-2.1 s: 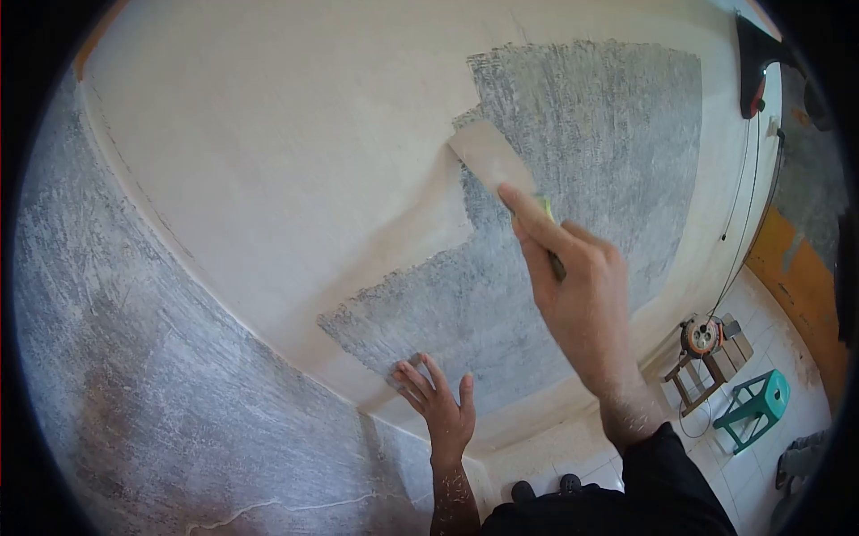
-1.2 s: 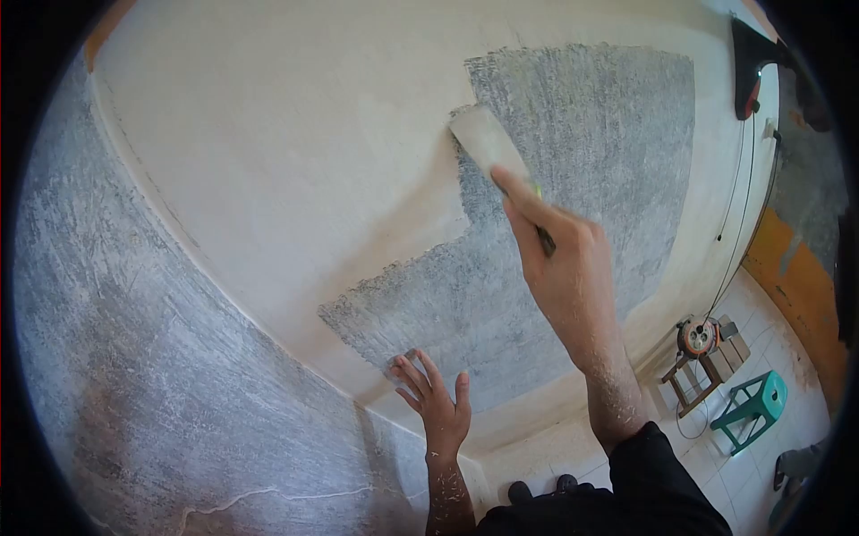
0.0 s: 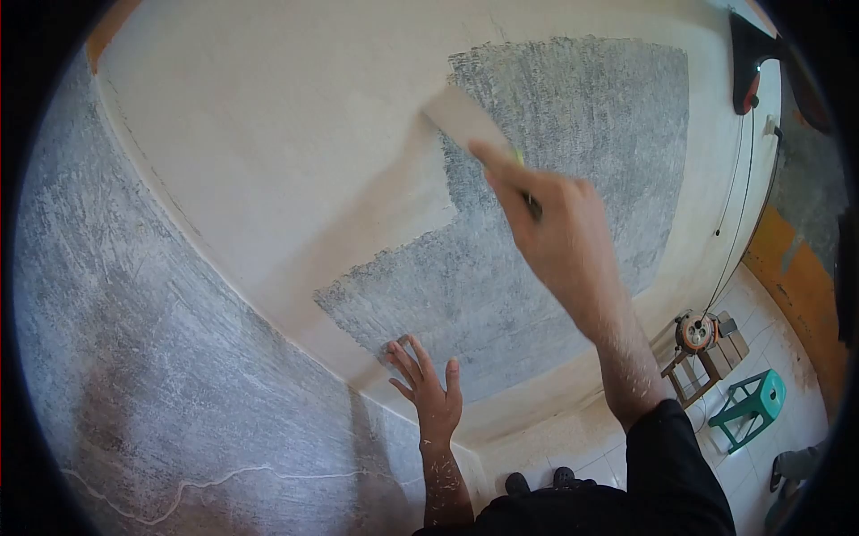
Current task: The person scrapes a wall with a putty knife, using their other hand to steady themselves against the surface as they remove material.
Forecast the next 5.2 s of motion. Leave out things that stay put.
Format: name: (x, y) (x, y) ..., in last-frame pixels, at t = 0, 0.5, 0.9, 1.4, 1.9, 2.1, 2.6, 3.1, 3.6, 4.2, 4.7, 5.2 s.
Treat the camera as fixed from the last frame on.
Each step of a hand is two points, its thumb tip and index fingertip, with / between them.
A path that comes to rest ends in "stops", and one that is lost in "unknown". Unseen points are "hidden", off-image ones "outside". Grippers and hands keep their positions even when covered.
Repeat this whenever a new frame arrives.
putty knife with yellow-green handle: (493, 149) (494, 156) (468, 123) (532, 244) (515, 292) (510, 301) (498, 293) (491, 277) (487, 269) (494, 270) (485, 248) (502, 250)
right hand: (499, 177)/(484, 146) (508, 192)/(491, 167) (484, 165)/(464, 139) (534, 273)/(558, 231) (518, 308)/(509, 330) (529, 301)/(513, 335) (519, 289)/(501, 328) (508, 278)/(501, 324) (507, 268)/(497, 317) (507, 268)/(500, 310) (501, 253)/(498, 298) (497, 264)/(509, 301)

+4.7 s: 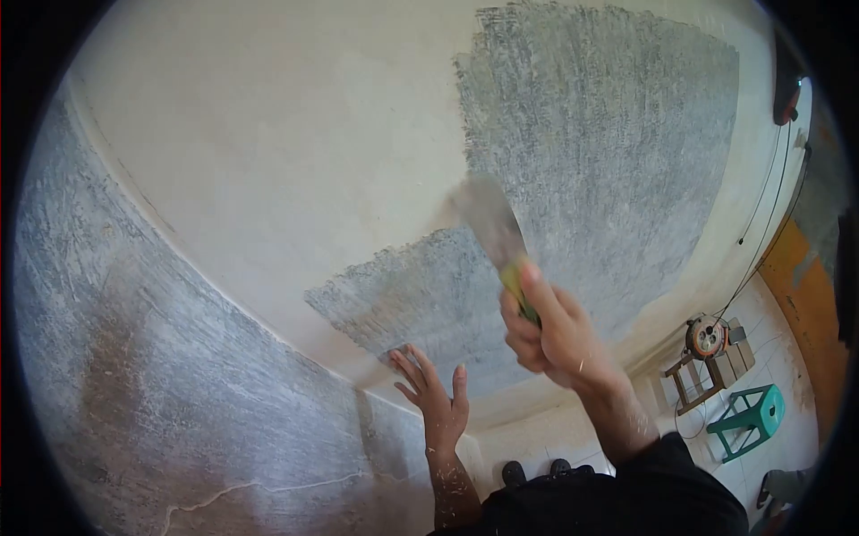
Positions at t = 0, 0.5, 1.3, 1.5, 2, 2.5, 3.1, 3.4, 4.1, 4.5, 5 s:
putty knife with yellow-green handle: (509, 255) (530, 258) (519, 252) (504, 230) (508, 234) (493, 196) (516, 227) (502, 202) (525, 207) (506, 171) (525, 210)
right hand: (529, 263)/(520, 316) (522, 276)/(532, 319) (520, 266)/(524, 314) (513, 245)/(519, 300) (516, 245)/(518, 305) (501, 207)/(509, 281) (523, 228)/(531, 290) (517, 227)/(519, 289) (527, 219)/(539, 277) (506, 185)/(512, 243) (529, 230)/(528, 287)

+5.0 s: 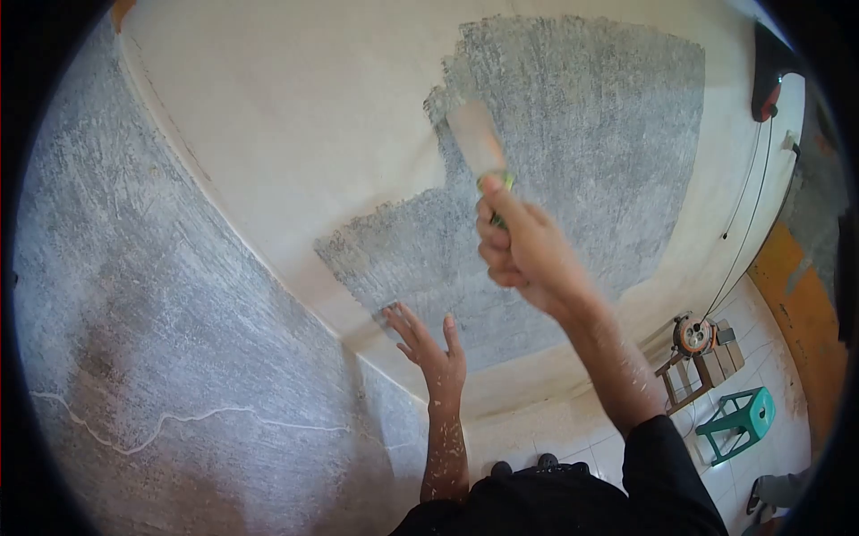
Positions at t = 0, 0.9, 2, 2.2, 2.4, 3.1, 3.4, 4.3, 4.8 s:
putty knife with yellow-green handle: (489, 163) (472, 193) (457, 127) (465, 146) (468, 150) (491, 147) (486, 157) (460, 100) (477, 125)
left hand: (449, 316)/(399, 302) (487, 227)/(465, 195) (475, 151)/(439, 140) (482, 156)/(444, 145) (487, 157)/(444, 148) (510, 162)/(468, 150) (505, 188)/(471, 175) (484, 115)/(445, 97) (497, 152)/(465, 132)
right hand: (491, 178)/(493, 222) (645, 242)/(654, 224) (622, 269)/(646, 237) (621, 270)/(645, 237) unknown

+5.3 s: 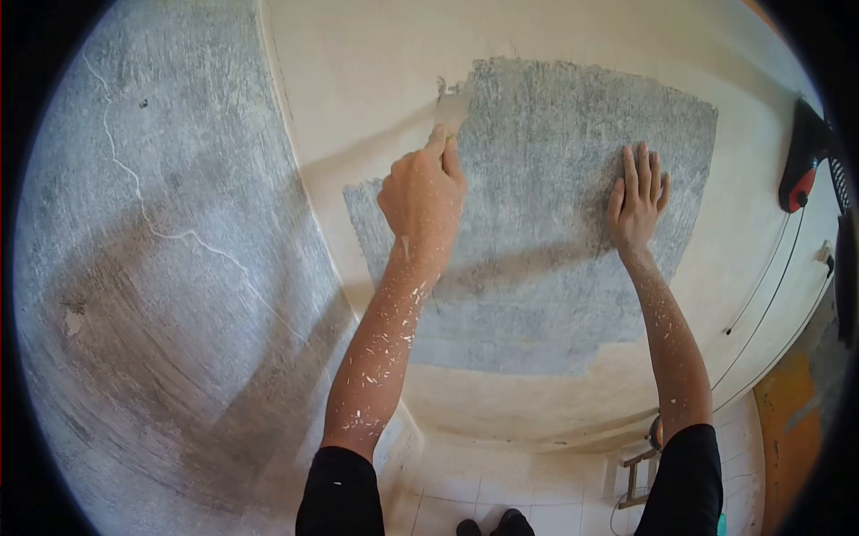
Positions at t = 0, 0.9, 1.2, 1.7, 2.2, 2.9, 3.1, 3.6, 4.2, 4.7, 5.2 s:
putty knife with yellow-green handle: (446, 130) (447, 127) (449, 121) (457, 117) (473, 107) (460, 114) (464, 119) (467, 112) (450, 122) (440, 109) (448, 110)
left hand: (450, 152)/(441, 139) (460, 140)/(448, 128) (459, 133)/(447, 118) (468, 126)/(454, 116) (483, 117)/(472, 115) (478, 126)/(464, 116) (476, 125)/(463, 117) (481, 128)/(467, 118) (461, 125)/(448, 114) stops

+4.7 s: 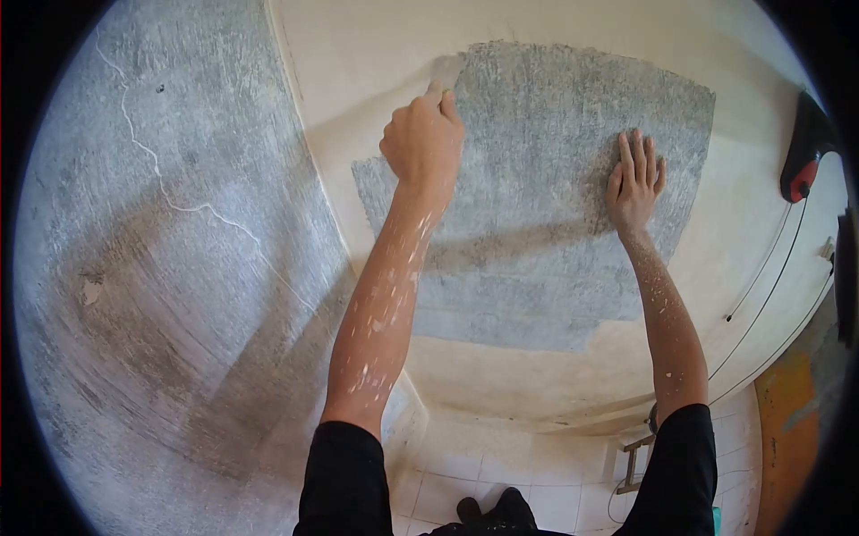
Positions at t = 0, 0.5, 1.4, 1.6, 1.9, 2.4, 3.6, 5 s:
putty knife with yellow-green handle: (440, 88) (448, 89) (445, 84) (449, 82) (455, 81) (466, 84) (446, 81) (459, 71)
left hand: (457, 98)/(443, 89) (455, 104)/(445, 94) (455, 95)/(445, 89) (458, 100)/(451, 96) (467, 96)/(458, 91) (478, 95)/(468, 92) (455, 94)/(444, 84) (476, 80)/(462, 75)

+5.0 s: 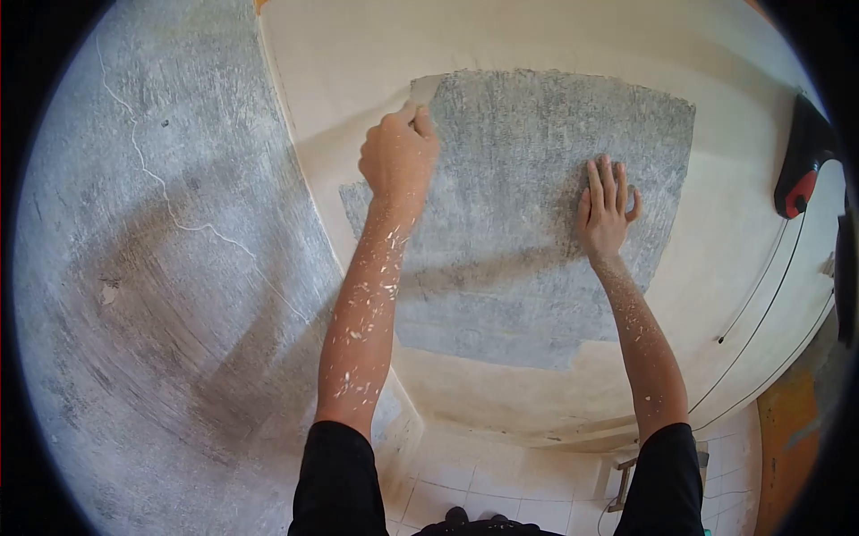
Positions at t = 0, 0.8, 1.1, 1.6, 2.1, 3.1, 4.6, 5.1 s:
putty knife with yellow-green handle: (416, 107) (477, 126) (405, 90) (429, 122) (451, 112) (416, 281) (418, 227) (400, 200)
left hand: (430, 116)/(422, 110) (491, 139)/(474, 126) (420, 96)/(410, 99) (434, 125)/(425, 117) (463, 128)/(452, 119) (418, 295)/(411, 280) (421, 237)/(409, 222) (409, 209)/(397, 204)

